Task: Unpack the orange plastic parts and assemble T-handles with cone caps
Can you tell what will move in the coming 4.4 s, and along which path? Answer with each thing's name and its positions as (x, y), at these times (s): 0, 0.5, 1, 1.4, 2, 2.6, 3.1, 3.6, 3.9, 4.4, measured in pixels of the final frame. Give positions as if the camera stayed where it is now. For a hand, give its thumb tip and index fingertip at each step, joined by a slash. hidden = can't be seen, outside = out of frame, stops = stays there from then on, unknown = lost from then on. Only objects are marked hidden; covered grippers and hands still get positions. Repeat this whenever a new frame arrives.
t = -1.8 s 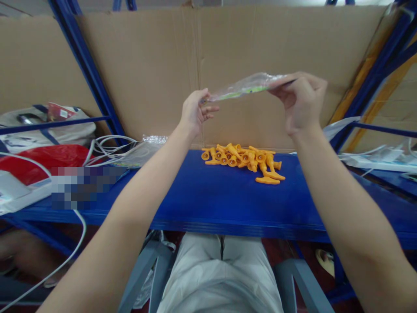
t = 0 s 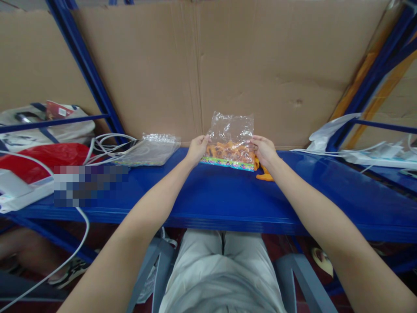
clear plastic bag with colorful header: (230, 142) (235, 142) (237, 142) (232, 146) (231, 148) (230, 146) (228, 148) (238, 141) (246, 137) (246, 133)
left hand: (212, 133)/(210, 142) (212, 135)/(213, 143) (214, 139)/(214, 144) (212, 131)/(209, 141) (213, 130)/(209, 140) (206, 135)/(205, 138) (202, 131)/(203, 137) (214, 134)/(211, 131) (244, 171)/(254, 151) (232, 161)/(254, 156)
right hand: (248, 141)/(252, 136) (250, 132)/(256, 138) (256, 129)/(255, 135) (252, 131)/(255, 136) (250, 131)/(252, 136) (248, 129)/(251, 137) (246, 131)/(247, 137) (258, 127)/(258, 132) (266, 125)/(267, 132) (269, 124)/(271, 132)

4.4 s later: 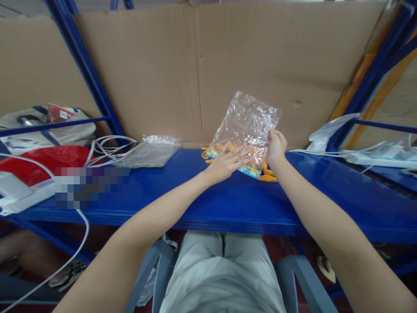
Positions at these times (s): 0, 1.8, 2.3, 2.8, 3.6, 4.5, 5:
clear plastic bag with colorful header: (245, 134) hidden hidden (154, 149) stops
orange T-handle corkscrew: hidden hidden hidden hidden (208, 152) (219, 154) (214, 144)
right hand: (268, 125)/(270, 132) (254, 132)/(255, 137) (239, 156)/(241, 161) (242, 164)/(240, 157) (247, 156)/(243, 153) (225, 158)/(215, 142) (233, 151)/(225, 140)

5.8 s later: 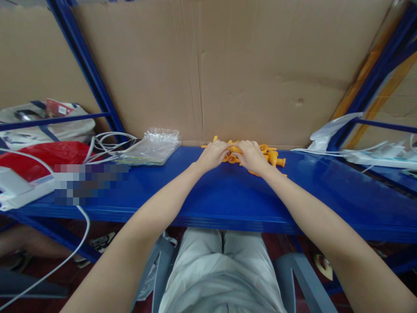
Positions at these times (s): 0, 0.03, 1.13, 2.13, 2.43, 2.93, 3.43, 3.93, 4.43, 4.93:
orange T-handle corkscrew: (217, 142) (217, 142) (217, 153) (209, 159) (210, 157) (199, 146) (195, 151) (192, 150) stops
orange cone cap: (235, 149) (235, 149) (231, 152) (247, 145) (252, 145) (249, 149) stops
left hand: (226, 150)/(231, 148) (225, 150)/(231, 148) (228, 156)/(225, 159) (222, 157)/(221, 160) (219, 151)/(220, 154) (200, 144)/(204, 142) (192, 157)/(198, 157) (198, 161)/(197, 157) (189, 156)/(189, 152) (185, 156)/(183, 152)
right hand: (233, 152)/(230, 148) (233, 152)/(230, 148) (234, 152)/(227, 151) (249, 146)/(243, 145) (248, 146)/(249, 145) (245, 150)/(247, 150) stops

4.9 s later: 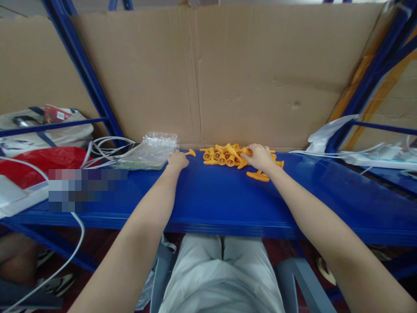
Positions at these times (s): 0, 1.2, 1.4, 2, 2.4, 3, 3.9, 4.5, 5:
orange cone cap: (246, 151) (247, 152) (248, 152) (247, 151) (267, 133) (284, 152) (279, 150) stops
left hand: (183, 160)/(181, 156) (181, 160)/(179, 156) (182, 159)/(178, 156) (183, 158)/(181, 154) (187, 156)/(185, 154) (199, 155)/(200, 154) (205, 156)/(208, 153) stops
right hand: (243, 154)/(244, 151) (243, 154)/(244, 152) (243, 154)/(244, 152) (243, 153)/(244, 152) (261, 134)/(263, 135) (281, 151)/(284, 151) (277, 156)/(275, 156) unknown

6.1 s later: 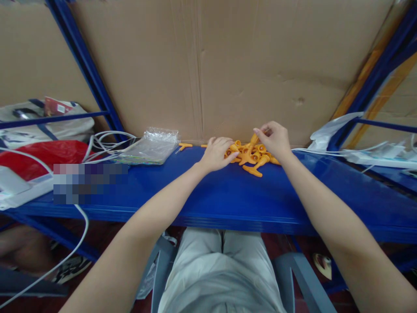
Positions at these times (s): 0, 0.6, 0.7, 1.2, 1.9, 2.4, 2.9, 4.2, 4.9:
orange T-handle corkscrew: (262, 131) (215, 136) (217, 137) (217, 138) (221, 151) (218, 154) (219, 156) (220, 158) (212, 144)
orange cone cap: (253, 142) (237, 138) (237, 141) (238, 143) (239, 145) (237, 143) (239, 146) (251, 137) (292, 154)
left hand: (235, 153)/(235, 145) (221, 144)/(229, 140) (223, 144)/(229, 141) (224, 146)/(229, 144) (231, 153)/(230, 156) (232, 150)/(232, 154) (234, 152)/(232, 154) (235, 153)/(233, 155) (217, 141)/(217, 142)
right hand: (254, 129)/(258, 133) (238, 136)/(242, 134) (236, 137)/(239, 137) (237, 144)/(239, 142) (245, 146)/(237, 143) (246, 141)/(236, 141) (246, 144)/(238, 143) (254, 138)/(245, 138) (294, 154)/(295, 150)

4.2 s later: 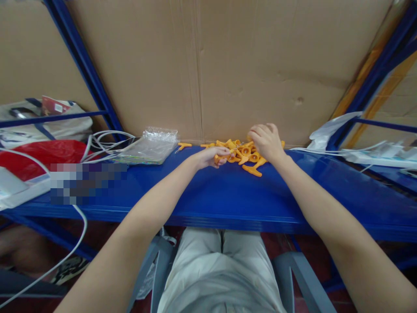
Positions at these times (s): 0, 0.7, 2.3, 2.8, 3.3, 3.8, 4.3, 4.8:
orange T-handle corkscrew: (220, 157) (212, 144) (196, 149) (196, 149) (194, 148) (193, 147) (186, 145) (185, 145)
orange cone cap: (251, 136) (291, 154) (288, 147) stops
left hand: (234, 152)/(232, 155) (216, 140)/(216, 142) (196, 155)/(198, 150) (199, 159)/(197, 154) (192, 158)/(196, 154) (190, 156)/(192, 153) (184, 155)/(183, 150) (184, 154)/(184, 149)
right hand: (254, 138)/(245, 138) (293, 154)/(294, 150) (282, 152)/(282, 151) (282, 154)/(283, 152) stops

